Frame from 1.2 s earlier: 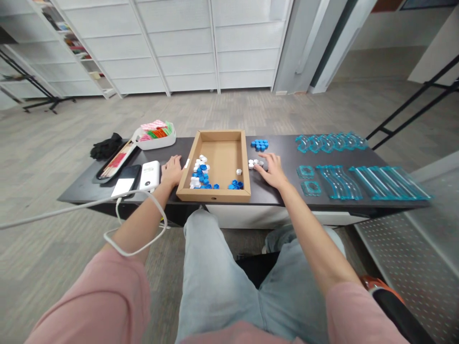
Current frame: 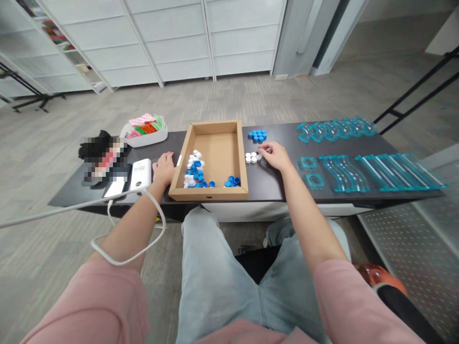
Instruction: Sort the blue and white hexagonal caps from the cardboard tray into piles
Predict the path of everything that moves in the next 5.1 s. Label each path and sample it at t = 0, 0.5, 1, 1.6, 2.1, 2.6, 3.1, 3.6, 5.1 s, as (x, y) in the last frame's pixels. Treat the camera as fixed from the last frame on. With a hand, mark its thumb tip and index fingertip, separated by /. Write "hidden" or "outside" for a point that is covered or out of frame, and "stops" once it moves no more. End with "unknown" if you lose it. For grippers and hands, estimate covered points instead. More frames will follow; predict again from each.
blue hexagonal cap: (227, 183) (227, 183) (227, 183) (227, 180) (251, 153) (270, 132) (270, 134) (267, 136) hidden
blue hexagonal cap: (231, 179) (231, 179) (231, 179) (225, 177) (220, 175) (229, 176) stops
right hand: (260, 150)/(258, 149) (260, 146)/(257, 149) (226, 174)/(225, 171) (230, 184)/(225, 187) (219, 176)/(215, 176) (267, 134)/(268, 131) (269, 137)/(269, 132) (267, 135)/(266, 132) (243, 142)/(241, 142)

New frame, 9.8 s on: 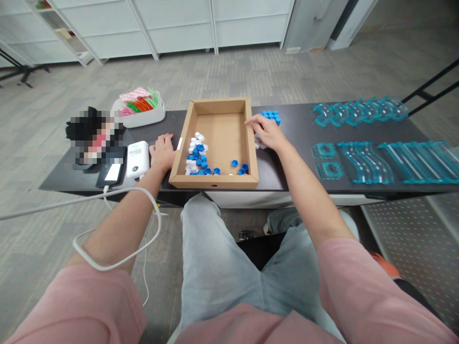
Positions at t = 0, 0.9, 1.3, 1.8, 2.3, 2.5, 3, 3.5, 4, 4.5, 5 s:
blue hexagonal cap: (235, 163) (235, 163) (235, 163) (235, 163) (233, 137) (278, 100) (283, 119) stops
white hexagonal cap: hidden hidden hidden hidden hidden hidden hidden hidden (210, 170) (236, 124) (234, 132)
right hand: (249, 122)/(243, 124) (250, 123)/(243, 124) (250, 123)/(243, 124) (234, 140)/(235, 140) (229, 139)/(226, 140) (276, 96)/(269, 101) (286, 112)/(283, 115) (270, 109)/(270, 112) (217, 174)/(212, 175) (231, 127)/(231, 125) (235, 134)/(228, 134)

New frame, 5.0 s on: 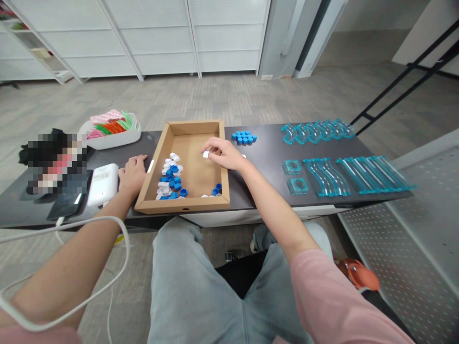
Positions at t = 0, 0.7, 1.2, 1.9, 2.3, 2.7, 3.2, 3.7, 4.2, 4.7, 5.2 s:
white hexagonal cap: (206, 154) (235, 135) (234, 141) (230, 154) stops
blue hexagonal cap: hidden (189, 181) (189, 181) (189, 181) (189, 181) (189, 181) (189, 165) (262, 125) (255, 133) stops
right hand: (208, 154)/(202, 154) (233, 130)/(231, 131) (232, 146)/(229, 139) (229, 152)/(227, 147) (227, 143)/(223, 139) (189, 177)/(184, 177) (189, 167)/(186, 164) (258, 125)/(258, 122) (253, 133)/(252, 128) (257, 124)/(254, 125) (185, 182)/(182, 181)

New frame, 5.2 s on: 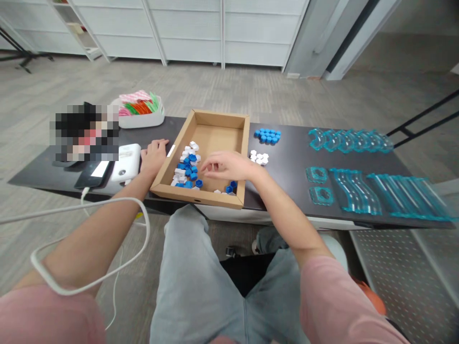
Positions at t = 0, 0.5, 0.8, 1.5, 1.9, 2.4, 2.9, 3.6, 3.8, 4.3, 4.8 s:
blue hexagonal cap: (199, 183) (205, 185) (202, 174) (286, 136) (282, 137) hidden hidden hidden hidden hidden hidden
right hand: (206, 173)/(202, 172) (208, 190)/(203, 191) (203, 178)/(193, 178) (286, 131)/(286, 131) (289, 134)/(285, 132) (276, 131)/(278, 126) (254, 139)/(263, 125) (254, 138)/(255, 129) (252, 139)/(252, 129) (255, 135)/(255, 131) (270, 121)/(265, 123)

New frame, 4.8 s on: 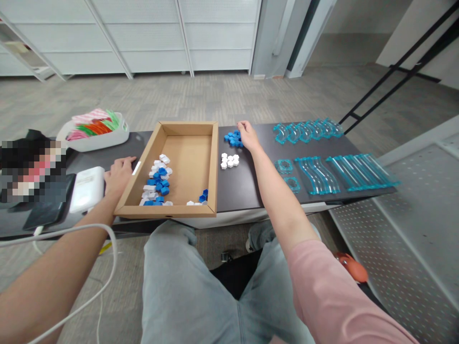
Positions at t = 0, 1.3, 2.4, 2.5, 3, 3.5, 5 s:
right hand: (237, 122)/(234, 124) (224, 149)/(225, 128) (221, 140)/(220, 136) (222, 135)/(221, 133) (244, 117)/(237, 120) (232, 132)/(227, 129) (236, 130)/(231, 125)

